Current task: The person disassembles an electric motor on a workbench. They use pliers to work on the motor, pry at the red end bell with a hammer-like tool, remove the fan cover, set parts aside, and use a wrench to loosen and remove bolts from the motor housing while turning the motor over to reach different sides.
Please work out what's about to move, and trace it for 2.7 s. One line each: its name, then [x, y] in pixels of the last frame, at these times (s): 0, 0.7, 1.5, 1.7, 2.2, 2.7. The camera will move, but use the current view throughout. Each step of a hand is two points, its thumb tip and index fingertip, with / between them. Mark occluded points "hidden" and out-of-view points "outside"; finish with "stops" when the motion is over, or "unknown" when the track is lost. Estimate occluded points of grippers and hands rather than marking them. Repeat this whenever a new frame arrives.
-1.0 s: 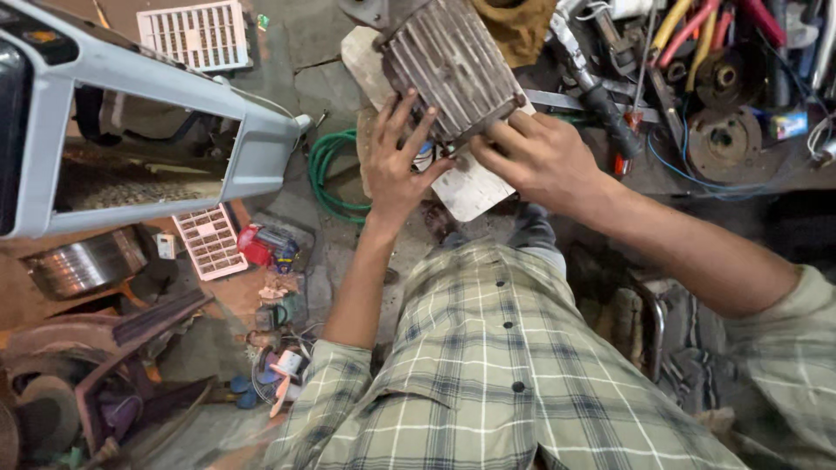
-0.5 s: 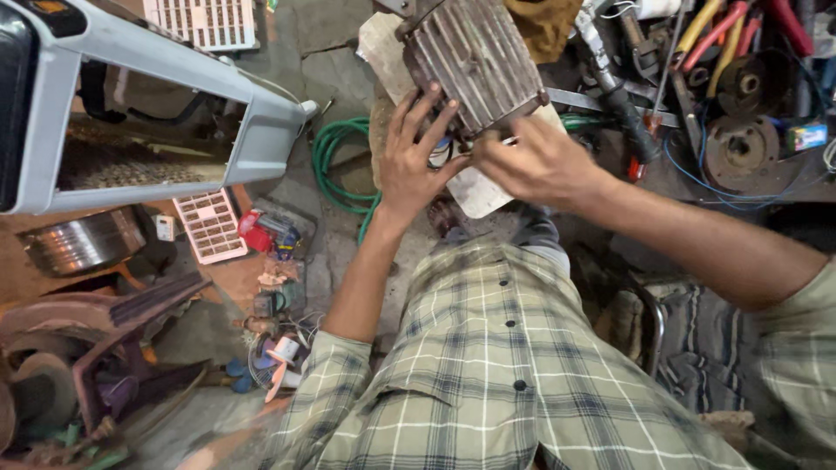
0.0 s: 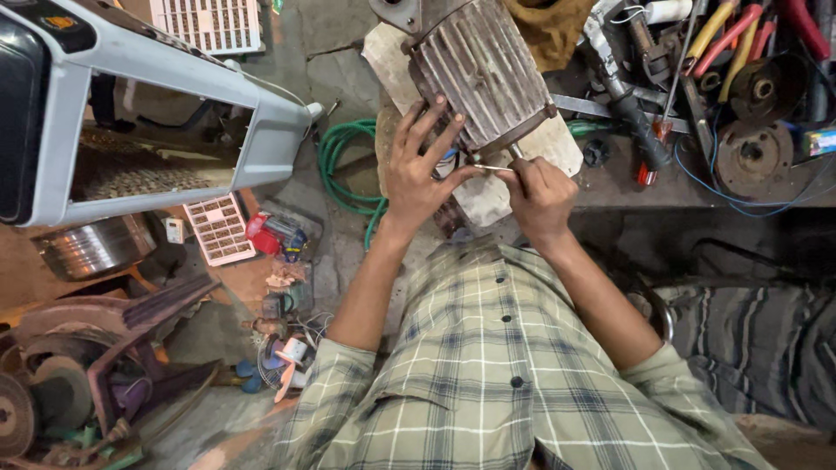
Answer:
small metal wrench: [496, 168] [499, 163] [503, 155] [504, 158] [484, 175] [455, 180]
right hand: [500, 169]/[515, 166] [537, 177]/[514, 153] [522, 152]/[534, 138] [516, 154]/[530, 147] [481, 171]/[473, 181] [459, 185]/[438, 206]

